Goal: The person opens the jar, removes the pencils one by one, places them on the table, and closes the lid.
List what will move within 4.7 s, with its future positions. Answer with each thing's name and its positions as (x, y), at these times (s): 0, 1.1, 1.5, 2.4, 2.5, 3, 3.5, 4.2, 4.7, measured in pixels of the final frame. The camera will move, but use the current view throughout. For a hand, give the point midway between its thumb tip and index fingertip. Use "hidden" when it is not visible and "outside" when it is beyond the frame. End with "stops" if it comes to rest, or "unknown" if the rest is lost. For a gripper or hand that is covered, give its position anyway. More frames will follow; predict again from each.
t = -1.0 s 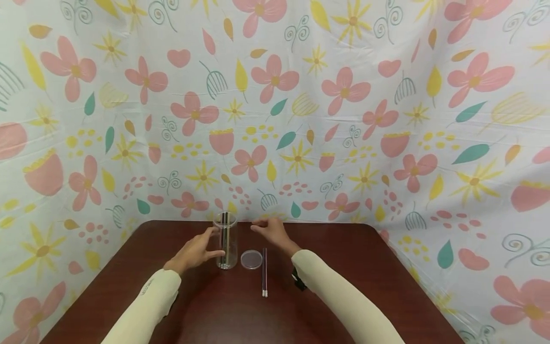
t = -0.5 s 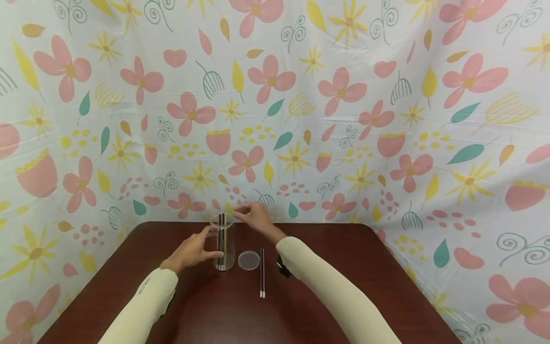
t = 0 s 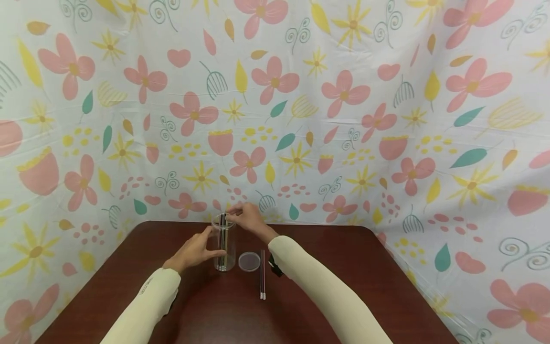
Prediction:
black pencil: hidden (224, 244) (224, 243) (227, 227) (227, 224) (230, 215) (233, 207) (240, 197) (250, 197)
right hand: (235, 215) (231, 218) (232, 218) (238, 199) (239, 197) (241, 188) (247, 179) (256, 167) (265, 166)

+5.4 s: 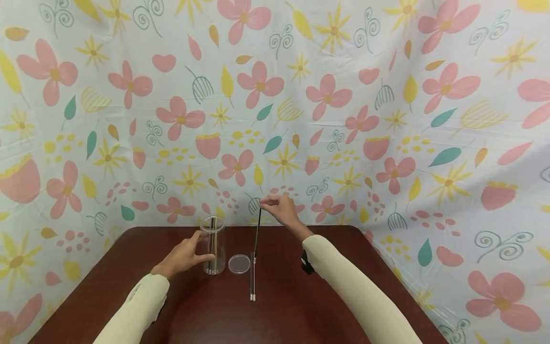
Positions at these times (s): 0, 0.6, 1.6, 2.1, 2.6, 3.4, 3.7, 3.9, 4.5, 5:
black pencil: (258, 232) (260, 255) (258, 271) (256, 275) stops
right hand: (268, 204) (273, 223) (269, 244) (266, 249) (265, 251) (267, 245) (265, 236) (260, 231) (243, 217) (230, 215)

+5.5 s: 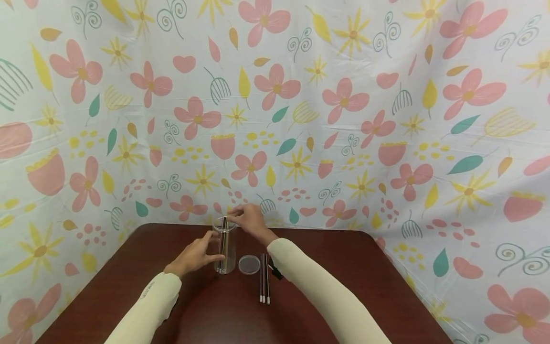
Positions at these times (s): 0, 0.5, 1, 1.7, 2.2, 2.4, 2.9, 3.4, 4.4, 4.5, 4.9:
red striped pencil: hidden hidden (223, 248) (224, 245) (227, 236) (228, 228) (234, 219) (239, 209) (257, 201) (260, 206) (271, 225)
right hand: (237, 216) (231, 219) (232, 221) (234, 216) (237, 205) (238, 200) (244, 193) (251, 183) (272, 173) (274, 177) (281, 194)

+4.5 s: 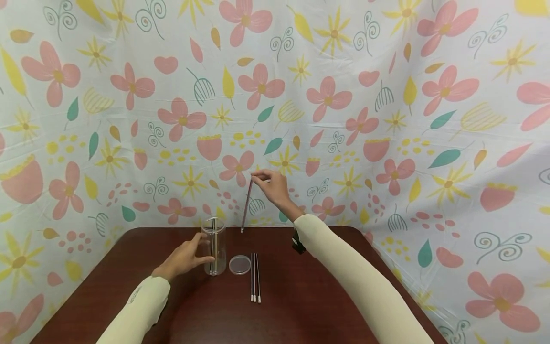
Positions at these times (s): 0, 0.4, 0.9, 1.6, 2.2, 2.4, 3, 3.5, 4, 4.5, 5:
red striped pencil: (247, 205) (258, 223) (265, 247) (263, 267) (260, 274) (259, 276) stops
right hand: (260, 176) (269, 193) (275, 215) (275, 237) (270, 248) (268, 249) (267, 251) (265, 243) (254, 224) (238, 217) (229, 217)

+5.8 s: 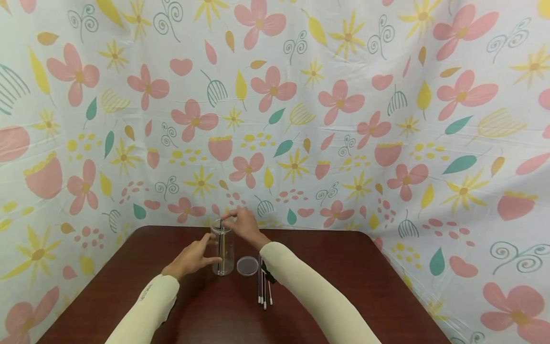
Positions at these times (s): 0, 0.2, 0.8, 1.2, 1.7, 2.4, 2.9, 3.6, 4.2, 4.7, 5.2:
yellow pencil: (222, 247) (222, 247) (222, 248) (223, 243) (227, 231) (236, 217) (242, 205) (265, 220) (277, 251) (275, 264) (272, 275)
right hand: (230, 221) (230, 222) (230, 221) (232, 214) (239, 201) (251, 185) (262, 175) (280, 189) (289, 221) (286, 233) (281, 246)

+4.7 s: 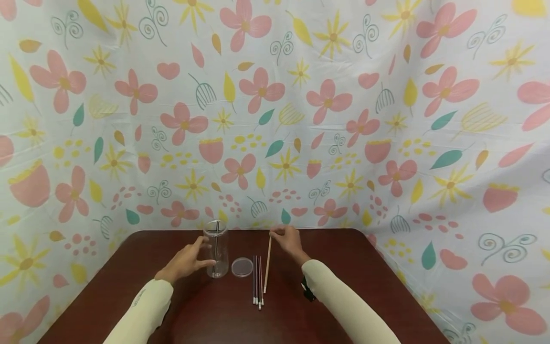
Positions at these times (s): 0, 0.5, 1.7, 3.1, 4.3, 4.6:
yellow pencil: (268, 264) (266, 275) (263, 282) stops
right hand: (279, 232) (275, 246) (270, 256) (255, 228) (226, 220) (224, 222)

